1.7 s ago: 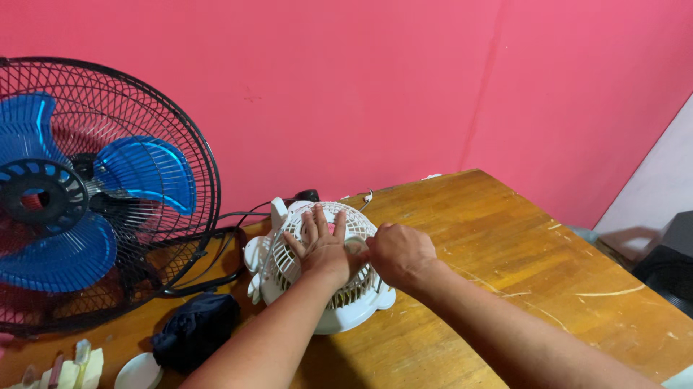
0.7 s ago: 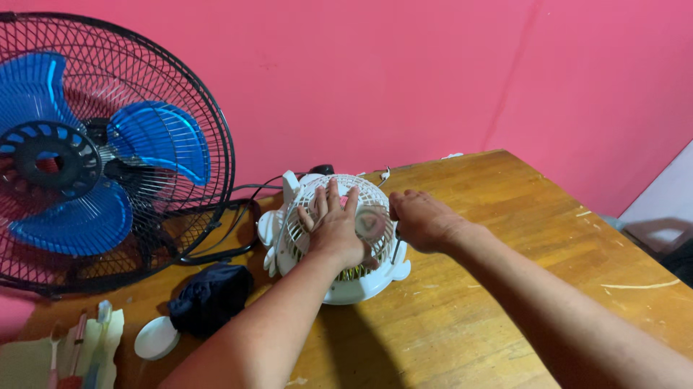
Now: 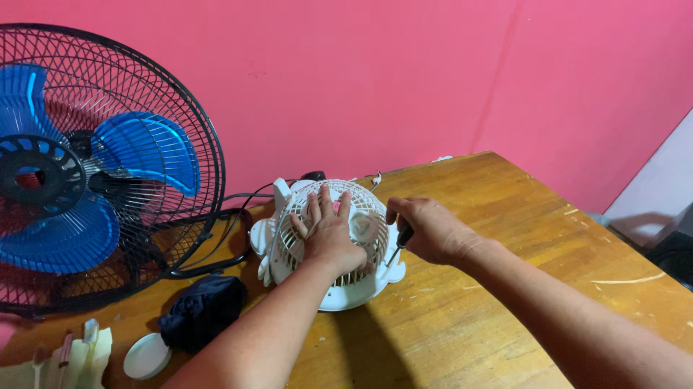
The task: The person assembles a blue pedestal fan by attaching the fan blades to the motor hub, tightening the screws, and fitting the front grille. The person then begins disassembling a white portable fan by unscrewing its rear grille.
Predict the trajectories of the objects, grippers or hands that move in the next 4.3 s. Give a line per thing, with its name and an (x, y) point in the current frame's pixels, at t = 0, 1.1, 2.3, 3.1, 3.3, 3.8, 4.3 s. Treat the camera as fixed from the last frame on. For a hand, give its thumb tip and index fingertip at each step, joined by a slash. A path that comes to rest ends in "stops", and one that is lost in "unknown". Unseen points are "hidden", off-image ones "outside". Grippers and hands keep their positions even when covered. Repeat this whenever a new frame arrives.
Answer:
black-handled screwdriver: (403, 240) (407, 246) (426, 232) (405, 271) (402, 272) (388, 265) hidden
left hand: (369, 271)/(343, 190) (360, 260)/(348, 190) (376, 259)/(336, 190) (377, 238)/(338, 193) (378, 239)/(337, 193) (377, 239)/(336, 192) (366, 246)/(337, 195)
right hand: (403, 235)/(395, 219) (406, 224)/(412, 218) (422, 238)/(432, 228) (403, 267)/(424, 278) (400, 264)/(422, 276) (386, 259)/(401, 256) (353, 260)/(374, 249)

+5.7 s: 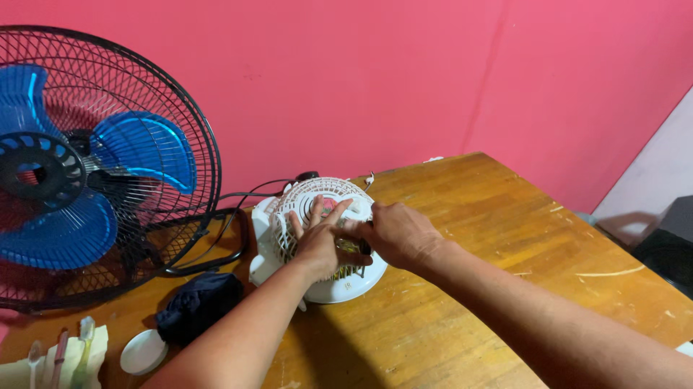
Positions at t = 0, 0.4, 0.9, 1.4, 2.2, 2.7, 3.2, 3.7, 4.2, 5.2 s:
white portable fan: (323, 240) (322, 244) (322, 243) (322, 240) (325, 246) (325, 242) (326, 241) (325, 236) (334, 231) (335, 229)
black-handled screwdriver: (365, 247) (366, 250) (364, 239) (367, 248) (369, 253) (396, 251) (419, 249) (439, 248) (415, 249) (409, 250)
left hand: (370, 266)/(356, 209) (371, 274)/(362, 244) (370, 275)/(362, 245) (363, 274)/(360, 241) (357, 273)/(357, 205) (359, 268)/(357, 204) (361, 269)/(360, 202) (345, 278)/(368, 197) (357, 266)/(362, 194) (354, 269)/(369, 202)
right hand: (353, 233)/(373, 224) (367, 247)/(354, 238) (364, 241)/(364, 235) (364, 236)/(370, 228) (354, 239)/(372, 238) (351, 255)/(352, 245) (374, 252)/(372, 253) (442, 247)/(446, 269) (420, 251)/(424, 275) (406, 246)/(418, 252)

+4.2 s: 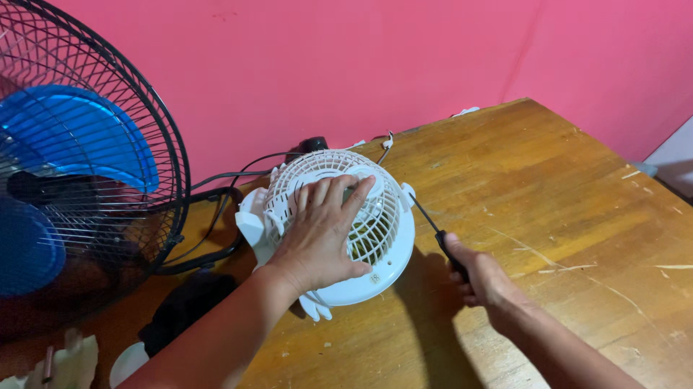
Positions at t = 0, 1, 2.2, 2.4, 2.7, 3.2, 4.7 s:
white portable fan: (334, 228) (336, 223) (330, 223) (330, 223) (330, 226) (323, 237) (329, 229)
black-handled screwdriver: (443, 239) (437, 258) (404, 240) (399, 236) (396, 222) hidden (390, 230)
left hand: (366, 273)/(371, 177) (362, 275)/(381, 185) (363, 272)/(379, 188) (366, 271)/(379, 185) (368, 272)/(380, 191) (394, 264)/(369, 190) (397, 263)/(393, 224)
right hand: (449, 242)/(454, 271) (432, 253)/(449, 258) (396, 231)/(423, 232) (393, 228)/(413, 225) (395, 236)/(394, 220) (367, 229)/(383, 203) (383, 217)/(405, 211)

